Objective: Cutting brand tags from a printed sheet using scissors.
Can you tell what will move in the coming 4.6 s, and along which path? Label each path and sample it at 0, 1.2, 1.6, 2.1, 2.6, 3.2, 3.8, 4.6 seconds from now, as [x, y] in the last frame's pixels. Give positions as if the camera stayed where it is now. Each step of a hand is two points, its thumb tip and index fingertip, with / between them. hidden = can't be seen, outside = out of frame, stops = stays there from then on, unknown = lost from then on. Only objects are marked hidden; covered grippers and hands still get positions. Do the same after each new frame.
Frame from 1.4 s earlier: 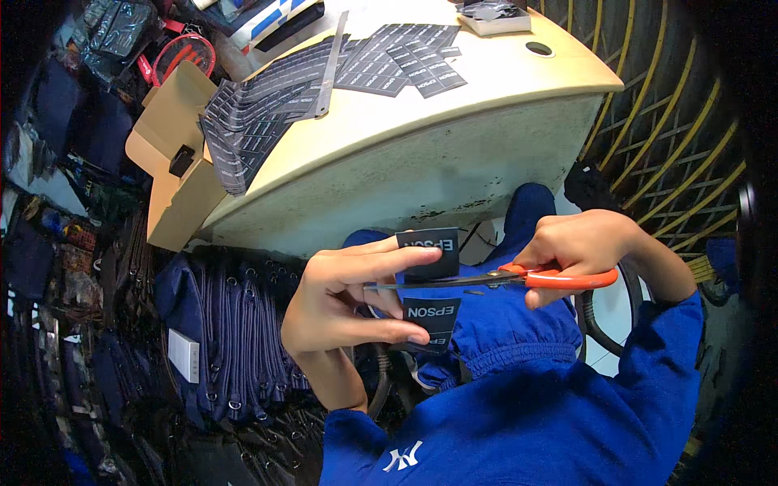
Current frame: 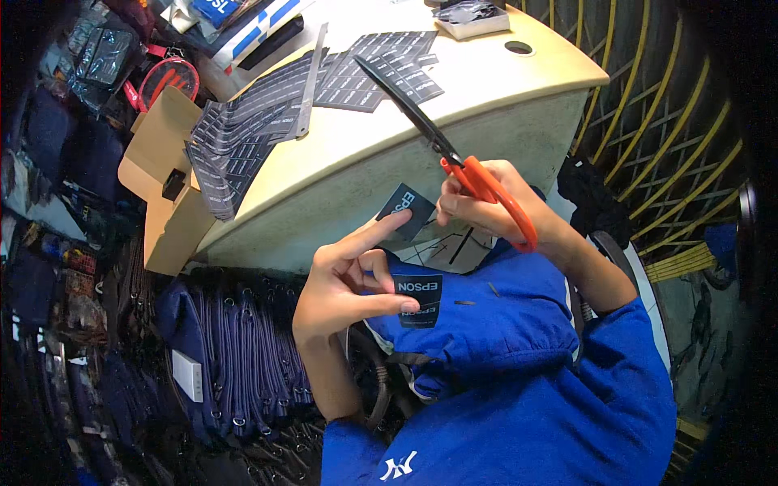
orange-handled scissors: [452, 158] [468, 102] [425, 181] [423, 174] [515, 254] [497, 288] [498, 294] [495, 295]
black EPSON tag strip: [418, 301] [400, 279] [398, 264] [383, 274] [346, 301] [379, 337] stops
black EPSON tag: [406, 210] [454, 71] stops
left hand: [412, 306]/[402, 214] [396, 280]/[376, 232] [399, 258]/[346, 190] [392, 287]/[367, 226] [360, 323]/[322, 254] [386, 360]/[371, 286] stops
right hand: [445, 208]/[446, 210] [466, 135]/[467, 143] [410, 240]/[419, 232] [418, 230]/[419, 223] [527, 304]/[514, 267] [523, 350]/[505, 290] stops

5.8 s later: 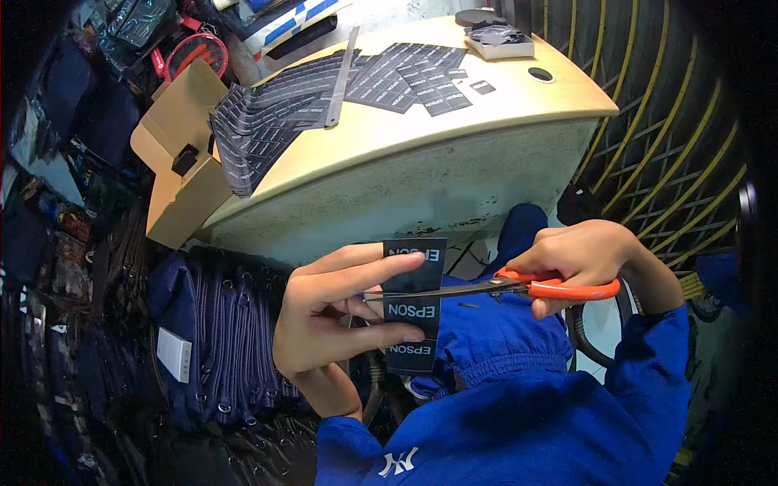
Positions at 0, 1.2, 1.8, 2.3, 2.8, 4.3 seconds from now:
orange-handled scissors: [513, 286] [514, 285] [509, 284] [506, 211] [469, 162] [447, 170]
black EPSON tag strip: [412, 311] [412, 310] [412, 329] [409, 324] [430, 306] [423, 230]
black EPSON tag: hidden hidden [411, 256] [405, 231] [447, 208] [485, 86]
left hand: [409, 337]/[415, 256] [413, 334]/[413, 254] [412, 334]/[409, 248] [411, 320]/[402, 227] [429, 301]/[424, 217] [427, 264]/[420, 219]
right hand: [532, 329]/[517, 292] [526, 319]/[551, 293] [526, 321]/[552, 292] [511, 265]/[533, 260] [459, 215]/[473, 216] [427, 231]/[428, 214]

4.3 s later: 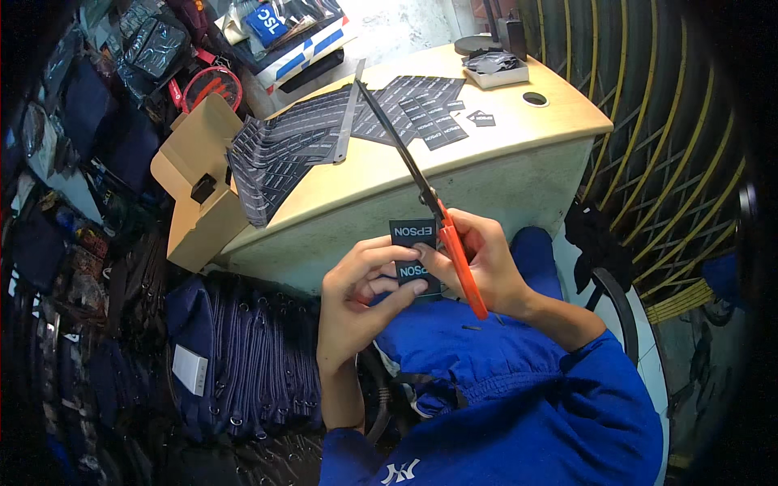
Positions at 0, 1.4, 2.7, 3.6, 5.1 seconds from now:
orange-handled scissors: [435, 204] [504, 306] stops
black EPSON tag strip: [416, 259] [408, 311] [408, 310] [408, 313] [407, 330]
left hand: [420, 289]/[412, 249] [404, 345]/[396, 278] [408, 345]/[397, 275] [408, 351]/[399, 281] [404, 353]/[401, 284]
right hand: [418, 259]/[420, 244] [544, 366]/[509, 311] [539, 363]/[508, 316] [517, 352]/[520, 323] [510, 341]/[534, 323]

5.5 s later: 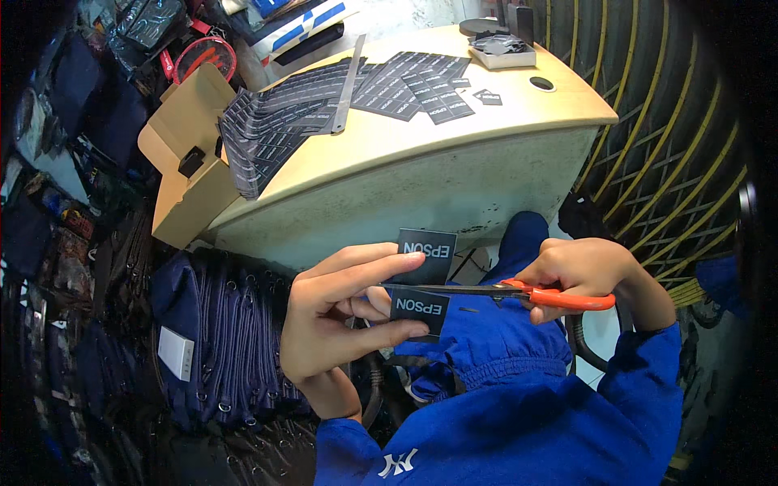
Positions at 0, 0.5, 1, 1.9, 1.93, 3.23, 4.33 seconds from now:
orange-handled scissors: [511, 290] [509, 241] [478, 193] [479, 193] [479, 192] [463, 190] [456, 276]
black EPSON tag strip: [418, 315] [409, 298] [432, 280] [441, 269] [441, 269] [424, 221] [392, 217]
black EPSON tag: [425, 256] [405, 231] [449, 216] [454, 208] [454, 208] [493, 94] [493, 94]
left hand: [415, 332]/[415, 255] [408, 310]/[396, 226] [430, 294]/[425, 217] [441, 282]/[439, 218] [441, 282]/[439, 218] [423, 228]/[396, 201] [407, 216]/[400, 205]
right hand: [527, 325]/[536, 306] [516, 286]/[540, 270] [453, 239]/[461, 239] [461, 229]/[460, 228] [461, 228]/[460, 228] [444, 238]/[445, 227] [455, 307]/[445, 294]

